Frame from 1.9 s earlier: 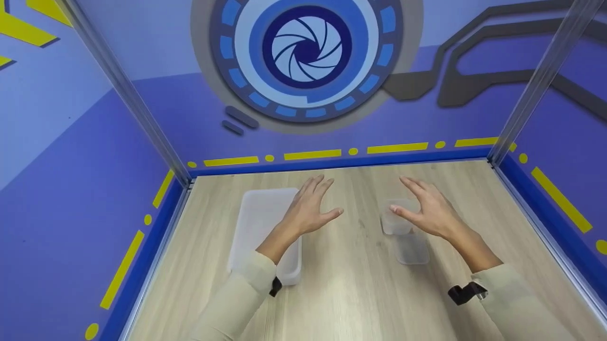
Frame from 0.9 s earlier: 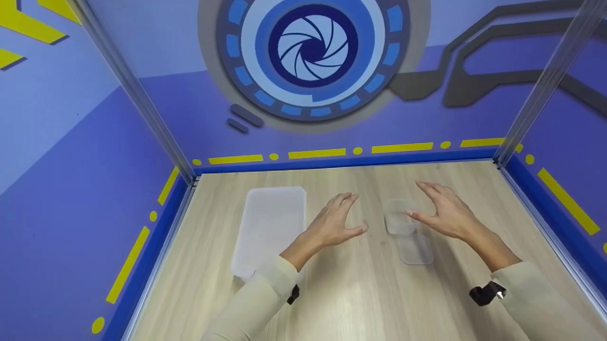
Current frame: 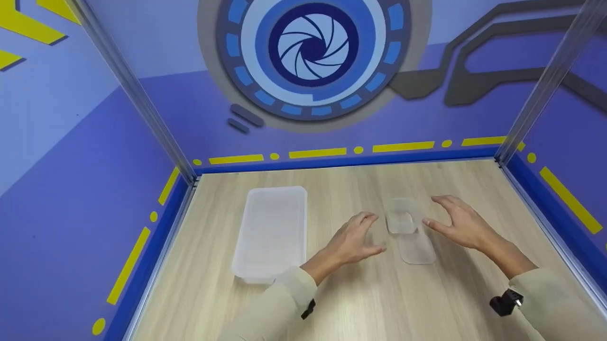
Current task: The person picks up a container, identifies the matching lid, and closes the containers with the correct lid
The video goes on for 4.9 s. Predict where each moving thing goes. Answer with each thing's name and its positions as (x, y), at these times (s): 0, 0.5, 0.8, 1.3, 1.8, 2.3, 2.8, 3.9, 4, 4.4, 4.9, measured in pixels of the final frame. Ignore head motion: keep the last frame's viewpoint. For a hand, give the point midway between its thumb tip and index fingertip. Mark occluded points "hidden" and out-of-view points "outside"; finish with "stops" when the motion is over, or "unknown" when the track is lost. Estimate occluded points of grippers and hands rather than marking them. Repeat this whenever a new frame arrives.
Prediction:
small translucent plastic lid: (417, 247) (417, 247) (417, 247) (414, 249) (413, 248) (413, 249) (412, 250) (403, 252) (403, 252) (402, 247) (400, 241)
left hand: (384, 234) (390, 247) (396, 250) (403, 254) (404, 256) (407, 254) (407, 253) (400, 255) (399, 254) (397, 248) (396, 241)
right hand: (431, 212) (434, 222) (429, 230) (425, 242) (425, 248) (424, 251) (423, 253) (412, 254) (412, 253) (411, 249) (412, 244)

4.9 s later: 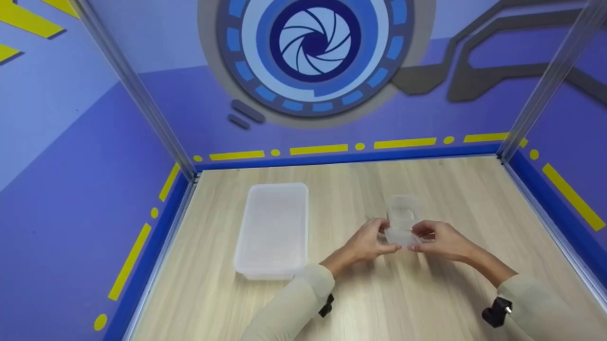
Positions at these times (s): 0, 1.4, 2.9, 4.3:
small translucent plastic lid: (402, 238) (394, 213) (398, 203) (405, 191)
left hand: (398, 238) (383, 212) (383, 205) (391, 194)
right hand: (414, 241) (410, 217) (416, 200) (426, 189)

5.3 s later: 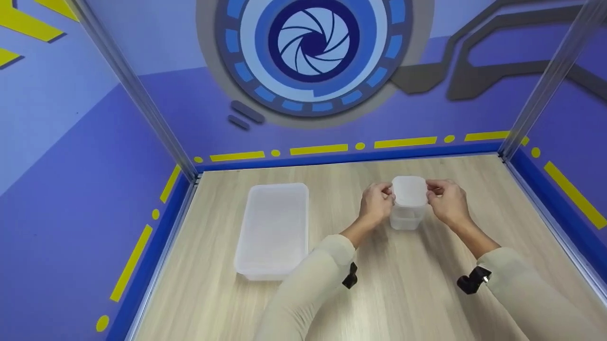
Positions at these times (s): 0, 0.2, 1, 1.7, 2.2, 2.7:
small translucent plastic lid: (410, 191) (410, 193) (407, 202) (406, 205) stops
left hand: (395, 194) (395, 197) (393, 206) stops
right hand: (430, 191) (430, 193) (427, 202) stops

